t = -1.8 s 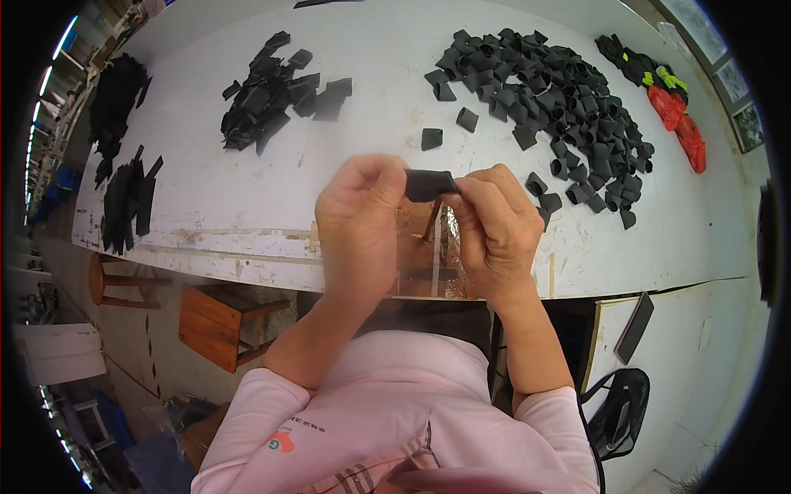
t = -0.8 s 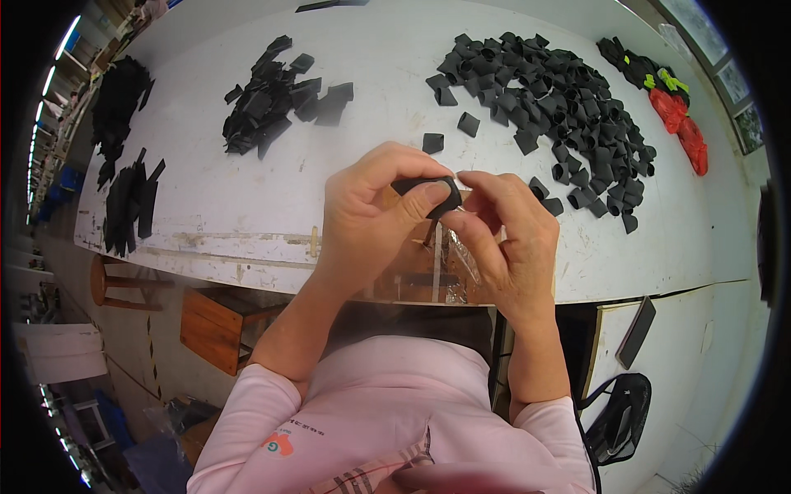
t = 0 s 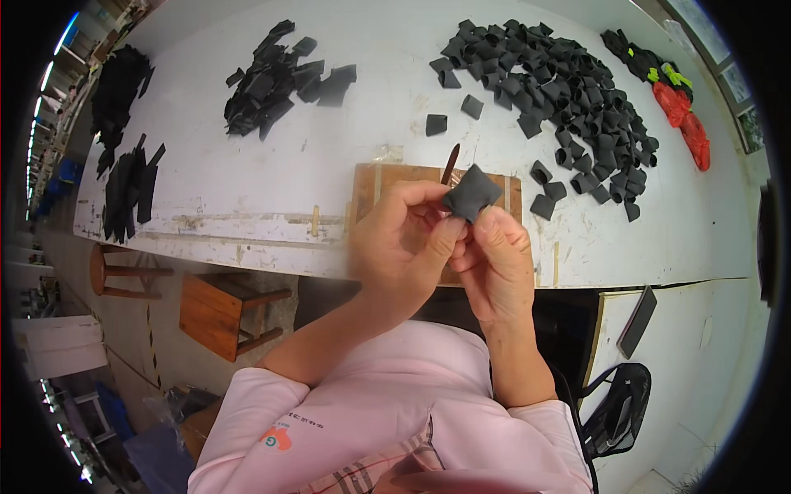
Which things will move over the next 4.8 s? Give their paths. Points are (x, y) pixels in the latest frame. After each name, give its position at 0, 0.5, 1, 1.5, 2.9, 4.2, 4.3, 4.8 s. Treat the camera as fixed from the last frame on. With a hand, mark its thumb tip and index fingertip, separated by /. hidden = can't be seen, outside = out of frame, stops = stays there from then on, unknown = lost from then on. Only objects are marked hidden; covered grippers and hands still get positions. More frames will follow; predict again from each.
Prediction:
black fabric sleeve: (472, 194) (451, 218) hidden hidden hidden hidden hidden hidden
black fabric sleeve: (436, 125) (436, 125) (436, 125) (442, 120) (524, 120) (511, 137) stops
small stack of black fabric pieces: (336, 85) (336, 85) (336, 85) (336, 85) (336, 85) (369, 176) (363, 169) (367, 186)
left hand: (457, 221)/(446, 193) (440, 228)/(435, 224) (376, 205)/(372, 203) (365, 210)/(364, 203) (344, 143)/(334, 129) (367, 167)/(375, 158) (366, 178)/(372, 164) (359, 158)/(351, 155)
right hand: (490, 211)/(467, 220) (454, 241)/(467, 232) (537, 107)/(540, 106) (451, 124)/(453, 130) (526, 136)/(524, 139) (489, 162)/(492, 164) stops

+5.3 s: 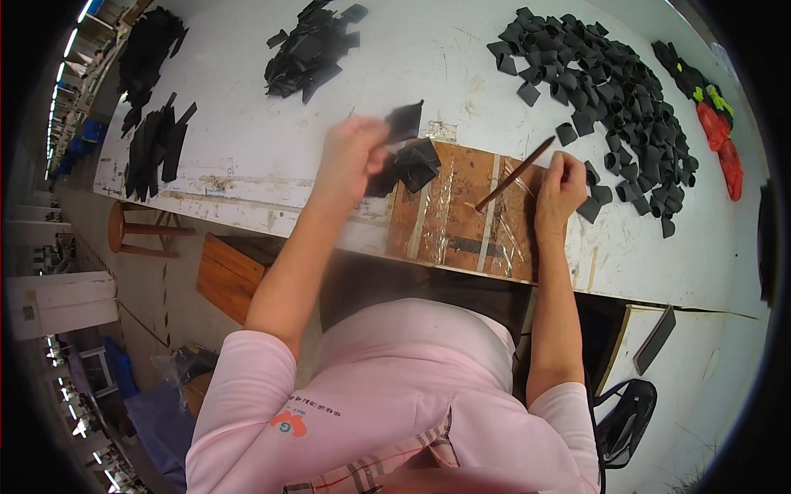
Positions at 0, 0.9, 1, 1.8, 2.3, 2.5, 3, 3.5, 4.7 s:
black fabric sleeve: (403, 122) (490, 252) (482, 253) (484, 230) (523, 169) (514, 159) (518, 160) (503, 125) (515, 142)
left hand: (385, 129)/(385, 129) (478, 245)/(476, 246) (476, 241)/(473, 243) (470, 226)/(470, 202) (493, 152)/(503, 132) (483, 139)/(490, 125) (502, 142)/(494, 92) (460, 92)/(476, 95) (522, 143)/(526, 133)
right hand: (550, 160)/(549, 161) (502, 231)/(492, 230) (492, 230)/(488, 226) (497, 227)/(497, 223) (553, 142)/(540, 174) (539, 129)/(519, 150) (534, 134)/(534, 143) (510, 163)/(539, 142) (526, 164)/(529, 153)

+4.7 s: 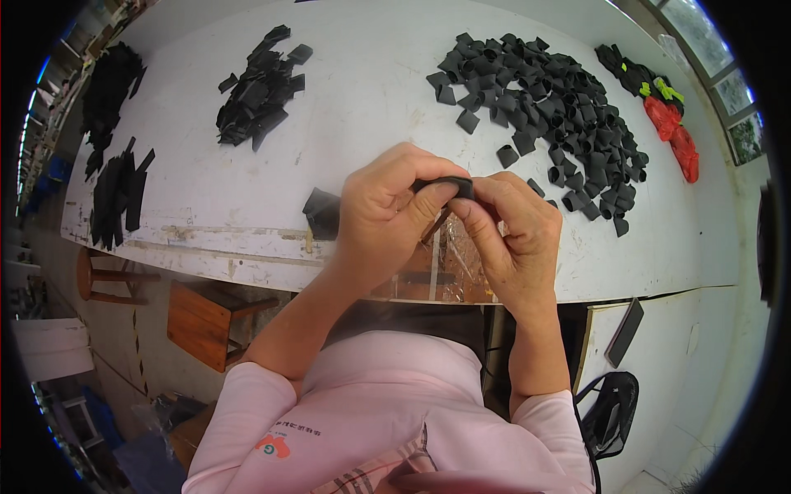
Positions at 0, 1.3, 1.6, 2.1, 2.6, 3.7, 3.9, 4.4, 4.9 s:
black fabric sleeve: (450, 186) (525, 101) hidden hidden hidden hidden hidden hidden hidden
black fabric sleeve: (323, 214) (323, 214) (300, 177) (419, 250) (415, 253) (450, 230) (445, 187) (452, 201) (444, 184)
left hand: (456, 188)/(459, 178) (310, 190)/(302, 186) (295, 176)/(293, 173) (390, 233)/(384, 228) (410, 247)/(409, 248) (418, 202)/(425, 187) (417, 171)/(438, 149) (433, 199)/(439, 167) (418, 165)/(426, 159)
right hand: (462, 205)/(464, 195) (532, 146)/(518, 144) (444, 254)/(449, 251) (419, 257)/(428, 254) (423, 263)/(430, 250) (473, 212)/(463, 235) (482, 164)/(468, 190) (463, 181)/(455, 194) (439, 218)/(469, 190)

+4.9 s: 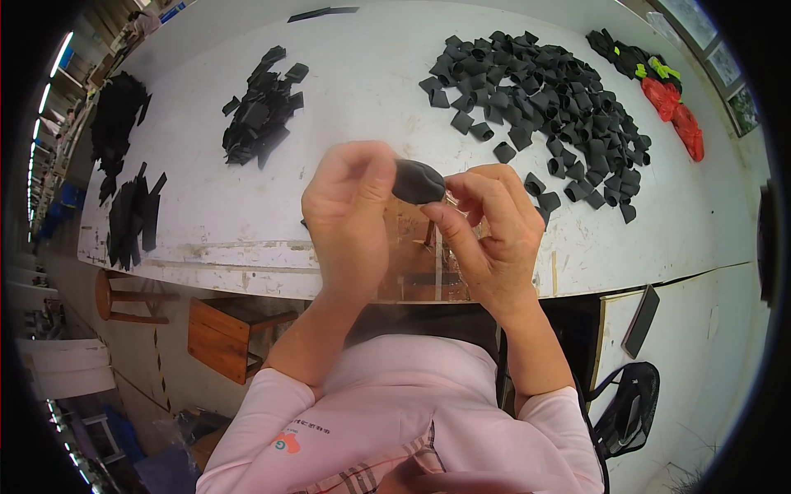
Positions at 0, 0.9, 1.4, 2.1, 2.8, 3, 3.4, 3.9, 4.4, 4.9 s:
black fabric sleeve: (418, 182) (444, 184) (430, 187) (459, 183) hidden hidden hidden hidden hidden hidden
black fabric sleeve: (317, 220) (317, 220) (317, 220) (317, 220) (326, 206) (368, 227) (395, 261) (402, 263) (415, 244) (419, 251)
left hand: (396, 167)/(404, 161) (432, 182)/(430, 177) (423, 179)/(428, 175) (437, 185)/(444, 178) (317, 206)/(315, 204) (350, 222)/(348, 218) (372, 239)/(381, 234) (391, 263)/(392, 263) (404, 250)/(400, 243) (400, 244)/(405, 236)
right hand: (427, 216)/(452, 186) (451, 196)/(457, 198) (445, 198)/(452, 190) (454, 196)/(460, 194) (410, 268)/(410, 272) (393, 254)/(399, 245) (403, 249)/(403, 239) (410, 264)/(416, 245) (429, 255)/(430, 247) (439, 239)/(437, 255)

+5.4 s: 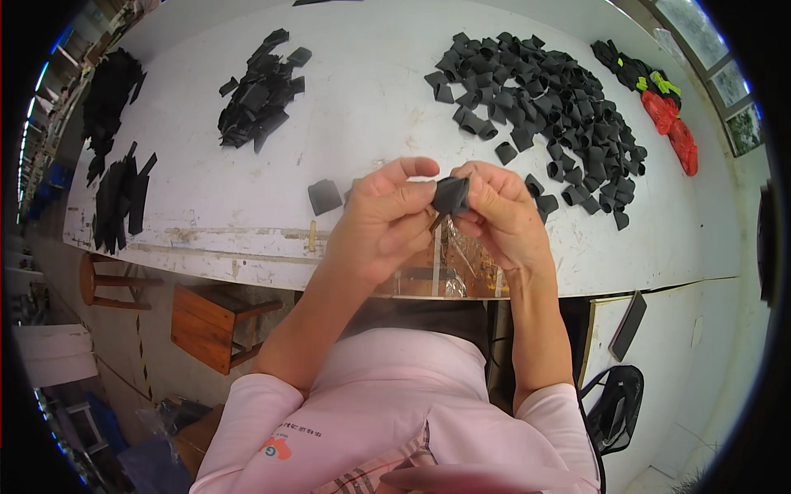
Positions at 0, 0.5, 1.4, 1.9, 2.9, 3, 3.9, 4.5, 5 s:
black fabric sleeve: (451, 195) (450, 191) (440, 182) (452, 182) (443, 187) (445, 184) (462, 180) (447, 188) (464, 181)
left hand: (414, 173)/(428, 153) (424, 182)/(433, 165) (409, 167)/(418, 159) (426, 170)/(433, 151) (427, 184)/(433, 176) (443, 182)/(446, 172) (457, 181)/(459, 172) (443, 177)/(450, 169) (452, 182)/(456, 175)
right hand: (469, 172)/(461, 195) (467, 167)/(461, 196) (434, 205)/(454, 181) (447, 199)/(465, 173) (460, 190)/(457, 188) (461, 189)/(459, 188) (465, 192)/(461, 188) (459, 194)/(462, 185) (458, 194)/(460, 185)

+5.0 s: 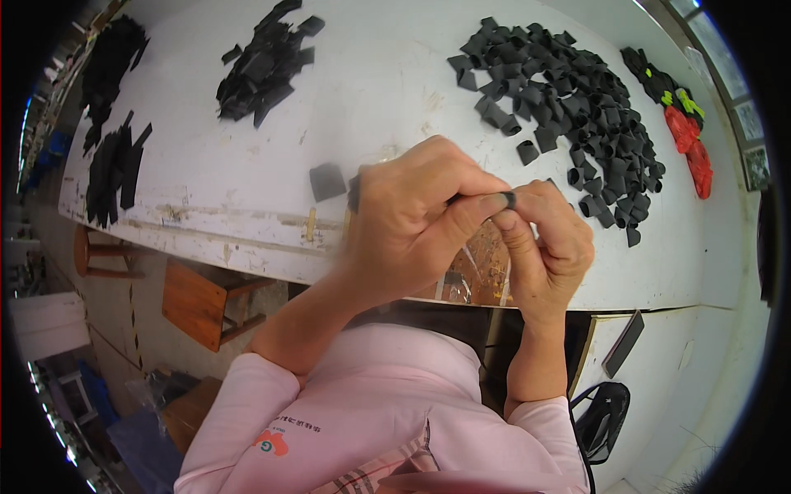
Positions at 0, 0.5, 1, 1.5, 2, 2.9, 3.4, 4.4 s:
black fabric sleeve: (326, 182) (326, 182) (408, 278) (462, 286) (455, 265) (481, 248) (483, 206) (473, 199)
left hand: (491, 198)/(498, 191) (315, 168)/(304, 159) (395, 246)/(401, 247) (445, 273)/(450, 271) (454, 273)/(451, 270) (443, 227)/(461, 210) (452, 195)/(460, 180) (438, 178)/(442, 171)
right hand: (494, 211)/(497, 201) (596, 137)/(579, 137) (415, 274)/(417, 250) (474, 269)/(468, 246) (457, 277)/(466, 265) (508, 226)/(494, 252) (505, 184)/(490, 209) (492, 227)/(499, 209)

